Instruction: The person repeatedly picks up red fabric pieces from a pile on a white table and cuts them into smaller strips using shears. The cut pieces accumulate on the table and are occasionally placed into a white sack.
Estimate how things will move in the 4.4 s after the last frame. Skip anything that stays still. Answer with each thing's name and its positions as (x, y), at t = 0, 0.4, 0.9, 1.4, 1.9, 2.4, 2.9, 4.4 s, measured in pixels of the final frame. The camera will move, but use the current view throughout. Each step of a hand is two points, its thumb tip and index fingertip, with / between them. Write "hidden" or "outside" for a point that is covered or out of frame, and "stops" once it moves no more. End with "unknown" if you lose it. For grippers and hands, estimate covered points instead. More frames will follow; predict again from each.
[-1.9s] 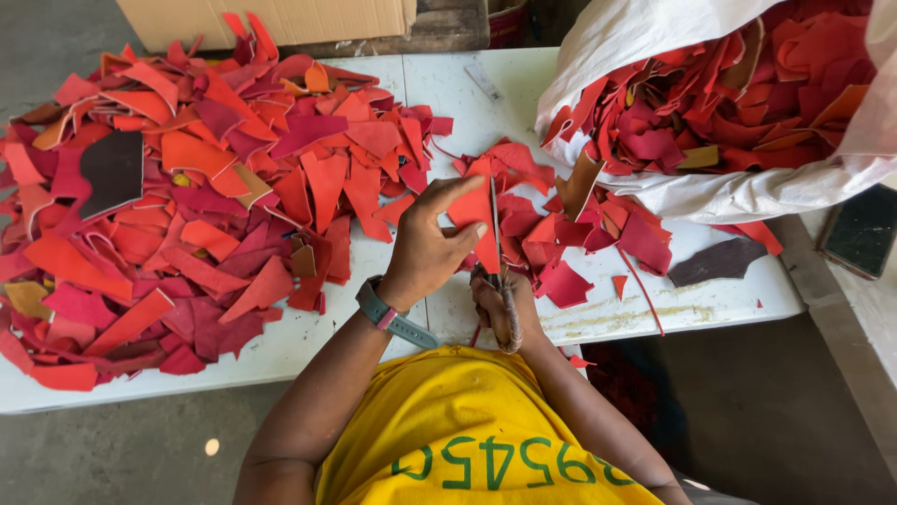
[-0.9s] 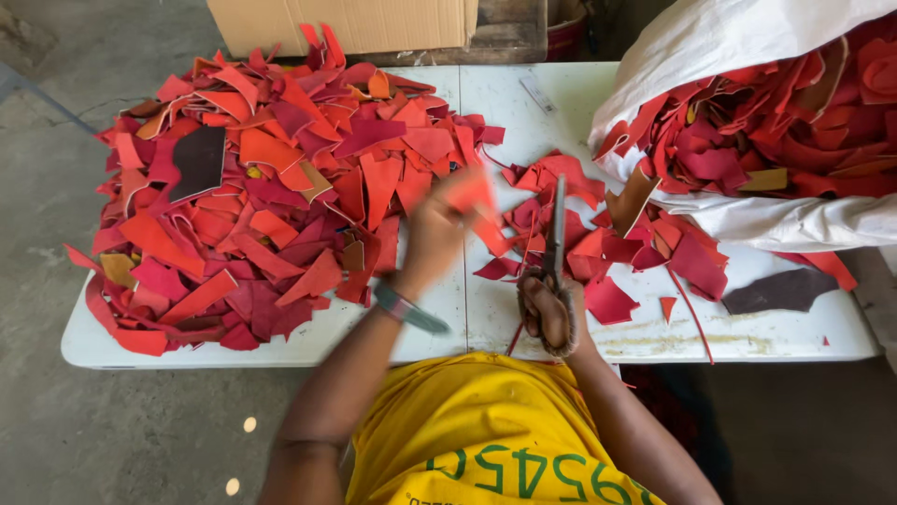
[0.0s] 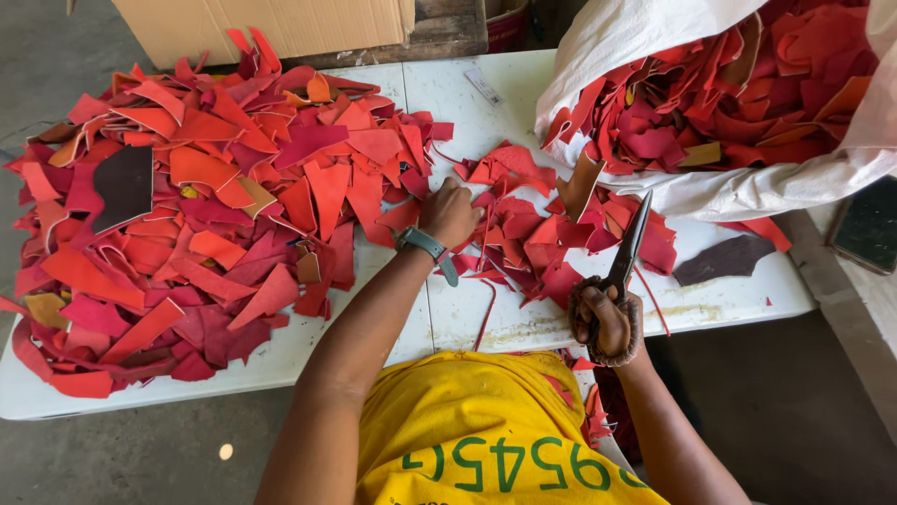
large metal shears: (617, 281) (611, 280) (532, 277) (494, 266) (498, 265) (500, 257) (612, 256) (610, 272)
small crimson fabric piece: (481, 205) (479, 189) (468, 175) (465, 190) (467, 198) (476, 211) hidden hidden
left hand: (481, 209)/(471, 197) (474, 203)/(468, 179) (466, 181)/(452, 151) (469, 201)/(466, 165) (474, 205)/(470, 169) (477, 223)/(475, 188) (210, 120)/(192, 89) (456, 174)/(469, 185)
right hand: (590, 289)/(590, 312) (584, 287)/(581, 305) (512, 296)/(508, 298) (475, 280)/(475, 276) (477, 277)/(478, 287) (480, 267)/(482, 285) (589, 269)/(590, 290) (583, 282)/(585, 304)

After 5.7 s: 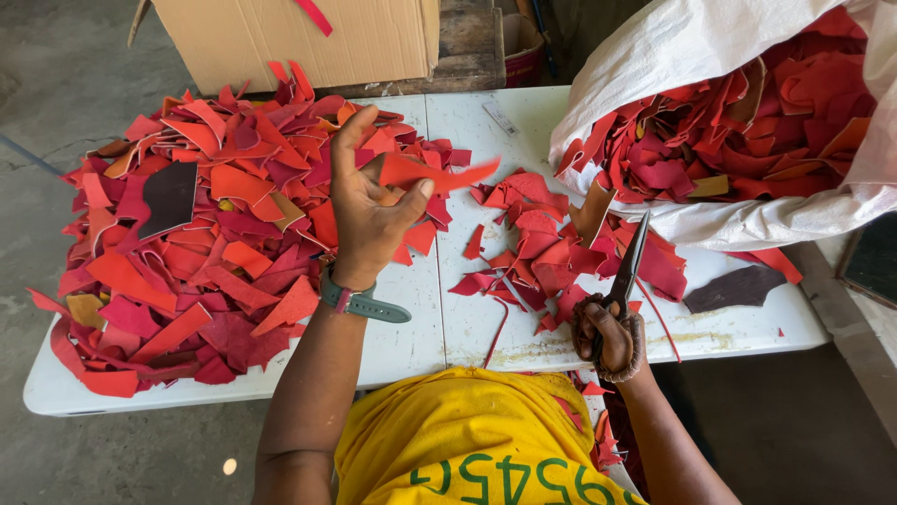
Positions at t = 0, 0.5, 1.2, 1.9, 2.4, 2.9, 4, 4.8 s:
large metal shears: (619, 297) (579, 297) (510, 290) (511, 293) (519, 292) (521, 285) (630, 297) (625, 295)
red fabric strip: (432, 175) (463, 184) (485, 196) (491, 220) (508, 245) (512, 262) hidden hidden
left hand: (428, 183)/(372, 110) (464, 206)/(461, 162) (490, 224)/(489, 169) (494, 236)/(491, 192) (509, 246)/(512, 203) (517, 267)/(519, 223) (503, 241)/(505, 225) (492, 235)/(501, 204)
right hand: (592, 306)/(592, 328) (553, 312)/(543, 312) (491, 305)/(489, 309) (492, 305)/(490, 310) (497, 302)/(494, 310) (493, 294)/(493, 309) (606, 304)/(599, 322) (598, 301)/(597, 324)

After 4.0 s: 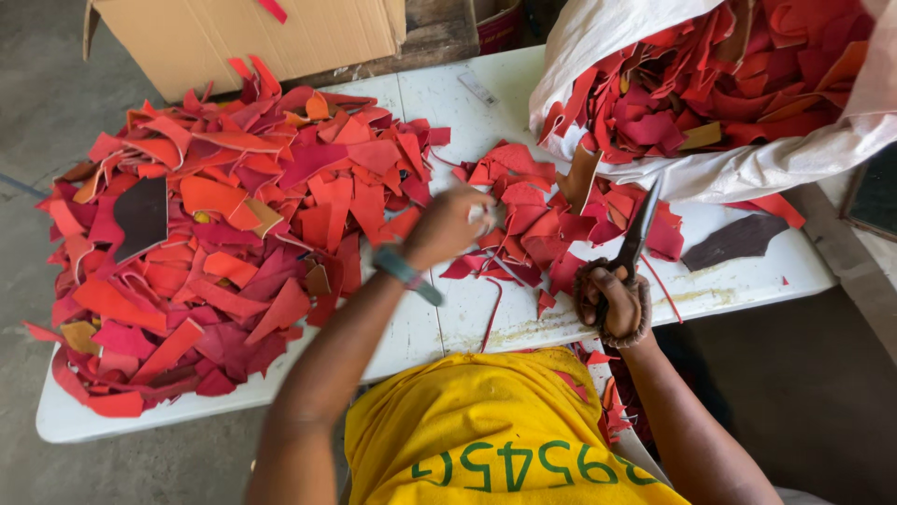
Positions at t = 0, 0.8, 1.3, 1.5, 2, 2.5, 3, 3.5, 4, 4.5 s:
large metal shears: (625, 264) (620, 262) (582, 234) (560, 228) (551, 238) (541, 239) (590, 162) (582, 180) (535, 245) (536, 245)
long curved red fabric piece: hidden (483, 184) (496, 188) (505, 207) (479, 229) (474, 224) (504, 240) (476, 230) (463, 227) (460, 223)
left hand: (490, 219)/(489, 203) (475, 215)/(482, 182) (488, 262)/(490, 200) (497, 265)/(502, 217) (475, 266)/(477, 214) (459, 211)/(442, 176) (481, 299)/(478, 267) (481, 273)/(485, 217) (454, 235)/(460, 184) (445, 214)/(450, 175)
right hand: (601, 273)/(596, 292) (592, 271)/(594, 295) (539, 264)/(543, 253) (502, 255)/(502, 251) (490, 270)/(494, 265) (492, 280)/(492, 276) (528, 199)/(542, 185) (525, 210)/(522, 218) (485, 287)/(494, 273) (489, 283)/(496, 269)

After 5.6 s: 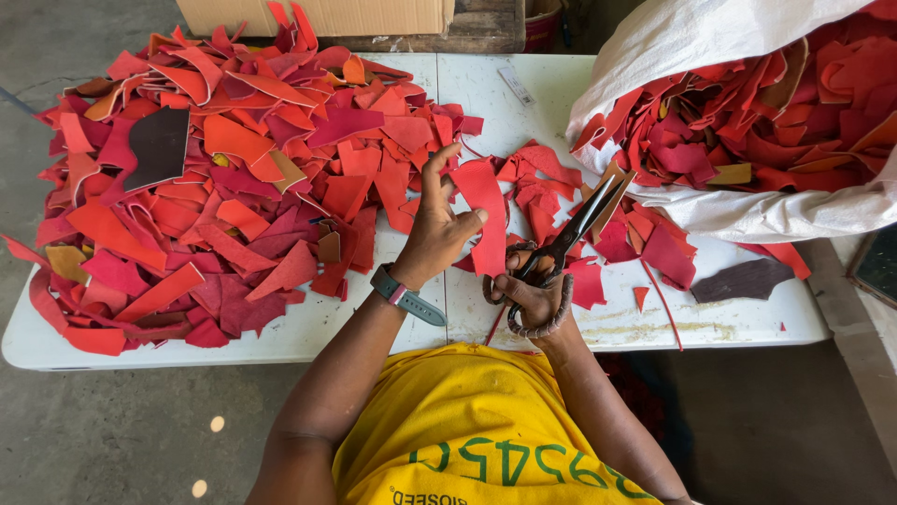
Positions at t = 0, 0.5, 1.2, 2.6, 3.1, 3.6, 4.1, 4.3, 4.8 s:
large metal shears: (559, 248) (569, 247) (571, 146) (569, 227) (508, 266) (510, 269) (516, 270) (517, 268) (525, 262)
long curved red fabric piece: (485, 213) (472, 205) (514, 245) (481, 185) (488, 152) (490, 156) (503, 183) (504, 182) (513, 208)
left hand: (481, 215)/(455, 148) (466, 197)/(452, 167) (498, 299)/(512, 238) (489, 202)/(483, 167) (498, 215)/(498, 128) (499, 219)/(492, 134) (504, 221)/(509, 156) (505, 218)/(511, 153) (517, 243)/(523, 178)
right hand: (503, 278)/(514, 266) (513, 273)/(525, 262) (534, 195)/(547, 178) (511, 255)/(522, 246) (491, 290)/(487, 280) (490, 289)/(492, 297) (494, 284)/(491, 284) (494, 285)/(491, 293) (493, 272)/(500, 280)

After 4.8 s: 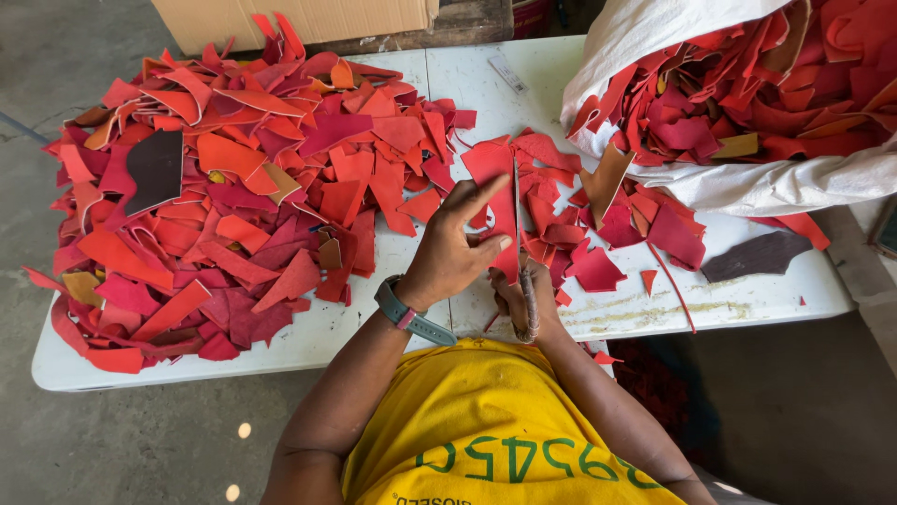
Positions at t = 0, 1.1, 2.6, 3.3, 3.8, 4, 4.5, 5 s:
large metal shears: (521, 255) (517, 253) (686, 250) (684, 254) (685, 255) (684, 252) (695, 254) (641, 210)
long curved red fabric piece: (499, 203) (496, 230) (184, 87) hidden hidden hidden hidden hidden
angular orange-red fabric piece: hidden hidden hidden hidden hidden hidden (557, 210) (552, 237)
left hand: (506, 239)/(506, 172) (495, 226)/(496, 164) (192, 112)/(168, 79) (529, 217)/(540, 212) (539, 248)/(525, 231) (539, 248)/(531, 234) (542, 214)/(543, 215) (543, 241)/(542, 242)
right hand: (490, 269)/(498, 276) (503, 260)/(497, 270) (649, 265)/(637, 271) (645, 267)/(634, 280) (645, 266)/(633, 280) (644, 265)/(631, 279) (637, 268)/(636, 271) (562, 238)/(582, 220)

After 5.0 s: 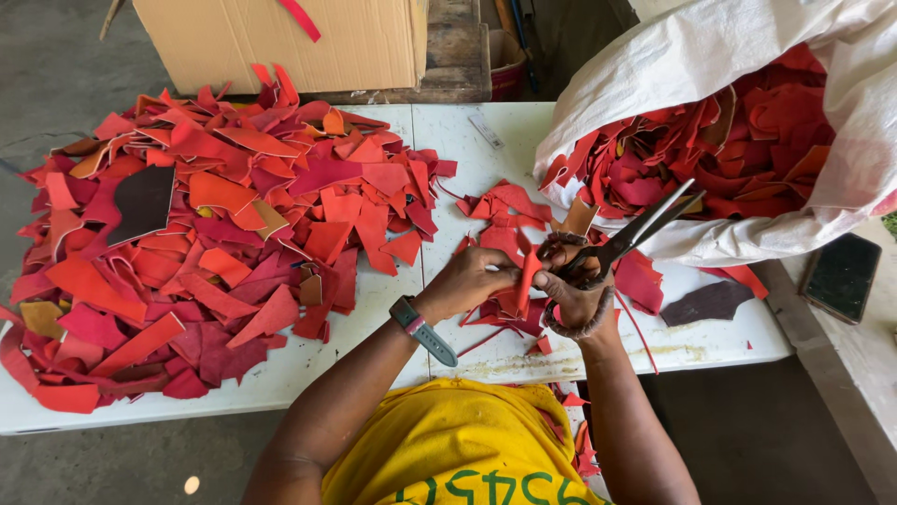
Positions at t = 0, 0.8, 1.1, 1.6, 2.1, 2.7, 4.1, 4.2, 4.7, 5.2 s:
large metal shears: (607, 252) (602, 229) (578, 216) (562, 243) (563, 242) (494, 294) (489, 293) (494, 292) (500, 284) (506, 284)
angular orange-red fabric piece: (527, 274) (515, 253) (510, 250) (478, 221) (477, 216) (456, 187) (467, 219) (476, 227) (478, 250) (487, 264)
left hand: (518, 277)/(518, 278) (506, 277)/(493, 249) (493, 275)/(498, 262) (478, 244)/(486, 217) (475, 239)/(481, 184) (463, 221)/(462, 153) (470, 230)/(468, 182) (478, 240)/(477, 190) (482, 254)/(484, 202) (488, 277)/(491, 222)
right hand: (536, 275)/(555, 259) (529, 245)/(553, 235) (510, 244)/(531, 229) (498, 265)/(514, 253) (503, 268)/(518, 265) (477, 319)/(476, 305) (467, 307)/(467, 313) (471, 306)/(466, 307) (477, 302)/(474, 304) (480, 289)/(480, 297)

